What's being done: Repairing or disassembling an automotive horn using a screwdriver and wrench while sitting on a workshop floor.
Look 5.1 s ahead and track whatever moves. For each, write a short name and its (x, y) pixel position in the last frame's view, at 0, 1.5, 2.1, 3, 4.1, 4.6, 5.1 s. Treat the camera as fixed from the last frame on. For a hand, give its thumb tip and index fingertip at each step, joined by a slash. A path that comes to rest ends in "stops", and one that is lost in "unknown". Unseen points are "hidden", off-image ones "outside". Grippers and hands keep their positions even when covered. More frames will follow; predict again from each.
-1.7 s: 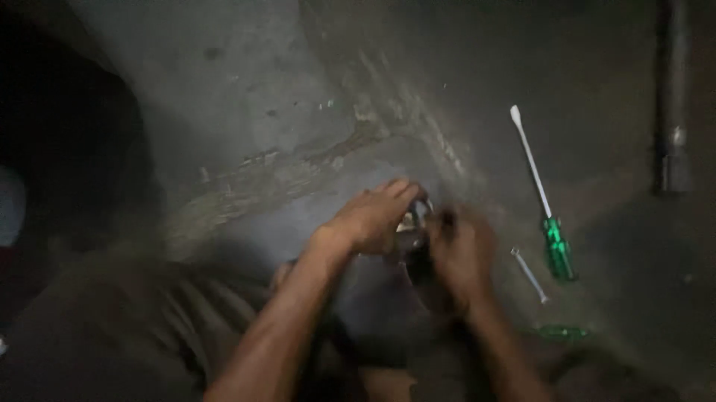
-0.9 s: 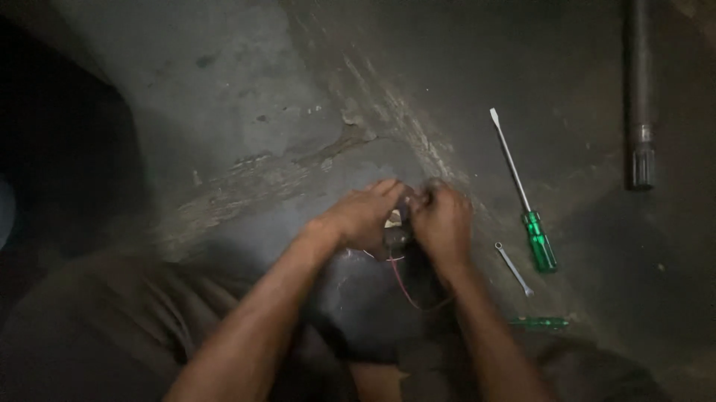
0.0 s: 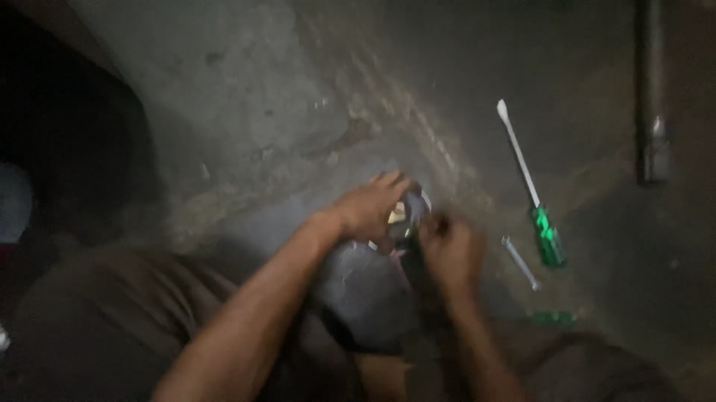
round automotive horn with bracket and red wire: (398, 217) (397, 220) (403, 219) (410, 228) stops
dark sandpaper strip: (427, 296) (423, 304) (437, 294) (456, 342) (447, 347) (444, 358) (446, 349)
left hand: (381, 256)/(416, 195) (387, 253)/(420, 191) (390, 252)/(427, 187) (460, 284)/(456, 264) (448, 283)/(451, 260) (456, 284)/(448, 277) (442, 254)/(446, 240)
right hand: (422, 218)/(429, 218) (424, 215)/(437, 218) (436, 204)/(443, 210) (484, 275)/(495, 268) (471, 288)/(482, 263) (468, 284)/(484, 262) (481, 279)/(491, 275)

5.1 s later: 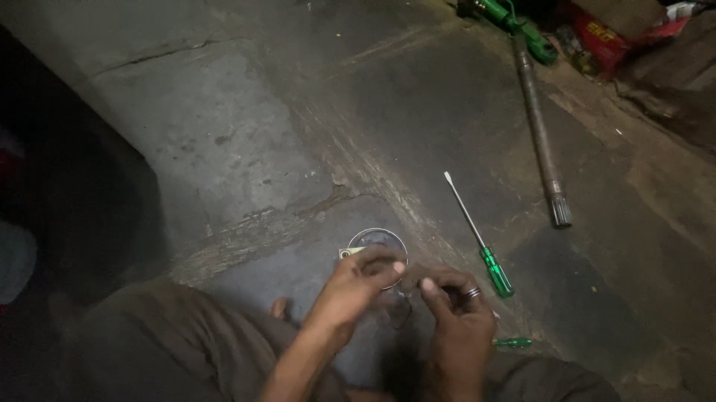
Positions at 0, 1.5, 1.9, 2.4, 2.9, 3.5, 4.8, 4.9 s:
dark sandpaper strip: (409, 344) (403, 350) (401, 347) (406, 327) (406, 327) (402, 330) stops
left hand: (398, 267)/(401, 261) (418, 306)/(420, 303) (409, 294)/(409, 298) (369, 237)/(365, 226) (379, 231)/(372, 236) (382, 230)/(371, 233) (383, 227)/(375, 229) (383, 227)/(376, 228)
right hand: (427, 284)/(434, 281) (434, 282)/(433, 278) (428, 272)/(423, 270) (402, 262)/(407, 266) (393, 262)/(399, 270) (395, 256)/(401, 264) (400, 262)/(407, 266) (404, 262)/(409, 266)

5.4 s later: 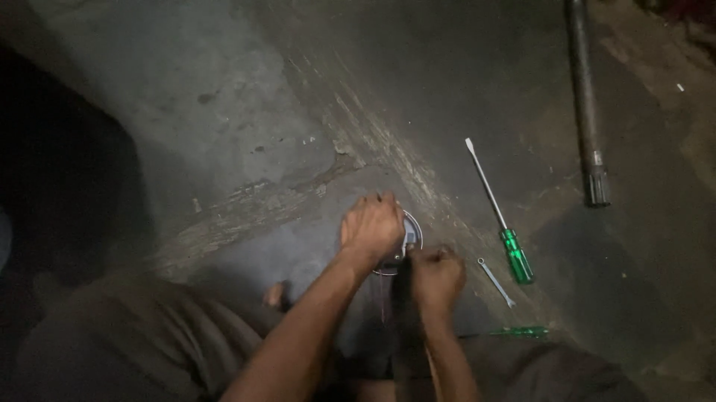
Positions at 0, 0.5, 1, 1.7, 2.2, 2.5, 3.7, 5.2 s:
dark sandpaper strip: (407, 324) (409, 323) (406, 326) (404, 337) (411, 333) (409, 337) (423, 305) (408, 324)
left hand: (399, 205)/(388, 205) (403, 213)/(388, 204) (398, 208)/(388, 205) (398, 208)/(389, 204) (397, 207)/(388, 204) (396, 204)/(388, 204) (398, 241)/(397, 219) (399, 212)/(393, 207)
right hand: (414, 244)/(425, 255) (410, 236)/(424, 239) (407, 244)/(419, 252) (409, 241)/(419, 244) (408, 240)/(416, 244) (412, 247)/(425, 254) (424, 236)/(432, 251) (414, 237)/(423, 236)

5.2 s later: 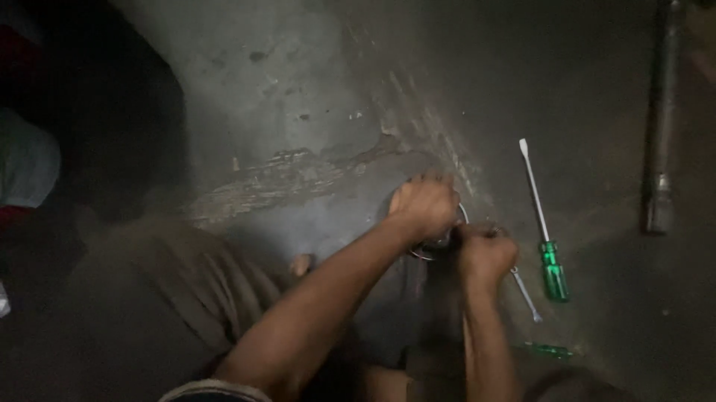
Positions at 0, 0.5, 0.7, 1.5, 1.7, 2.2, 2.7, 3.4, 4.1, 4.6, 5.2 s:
round automotive horn with bracket and red wire: (435, 228) (438, 225) (431, 226) (436, 220) (439, 221) (441, 219) (447, 219) (441, 220) (444, 221) (436, 224) (439, 226)
left hand: (456, 198)/(448, 192) (457, 193)/(447, 184) (454, 194)/(445, 184) (461, 190)/(453, 181) (462, 190)/(452, 185) (464, 192)/(453, 185) (468, 192)/(458, 183) (464, 188)/(454, 179) (473, 183)/(441, 158) (461, 182)/(451, 175) (469, 190)/(459, 182)
right hand: (466, 225)/(474, 227) (458, 243)/(469, 251) (464, 222)/(472, 231) (466, 220)/(470, 230) (459, 235)/(469, 244) (462, 222)/(470, 230) (471, 222)/(475, 233) (468, 214)/(477, 221) (463, 231)/(468, 239) (460, 230)/(464, 235) (461, 223)/(468, 227)

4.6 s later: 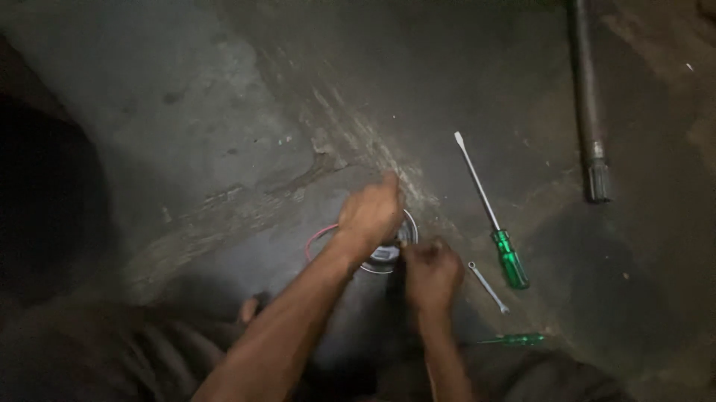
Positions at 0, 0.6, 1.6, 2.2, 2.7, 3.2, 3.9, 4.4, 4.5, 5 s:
right hand: (410, 240)/(417, 244) (411, 232)/(419, 234) (421, 229)/(426, 235) (417, 232)/(430, 240) (416, 235)/(429, 241) (418, 231)/(427, 238) (414, 232)/(426, 240) (418, 232)/(425, 236) (423, 226)/(433, 231) (416, 234)/(428, 241)

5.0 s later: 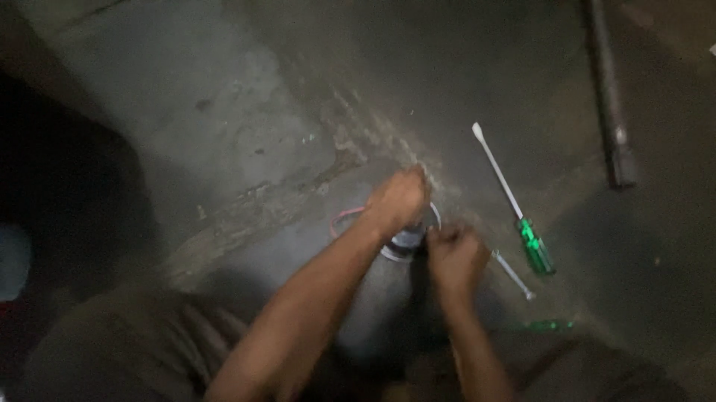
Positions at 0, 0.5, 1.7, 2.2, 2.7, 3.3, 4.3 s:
round automotive horn with bracket and red wire: (406, 227) (405, 228) (409, 227) (408, 235) (394, 238) (402, 239) (396, 239)
dark sandpaper strip: (427, 310) (435, 317) (420, 365) (439, 385) (441, 388) (441, 338) (433, 320)
left hand: (420, 186)/(412, 181) (417, 194)/(409, 185) (404, 179)/(391, 175) (401, 218)/(391, 182) (386, 235)/(379, 204) (410, 280)/(405, 199) (398, 269)/(408, 205)
right hand: (428, 227)/(439, 233) (432, 241)/(443, 252) (401, 321)/(413, 262) (499, 340)/(471, 277) (493, 333)/(472, 324) (438, 259)/(441, 262) (417, 247)/(435, 245)

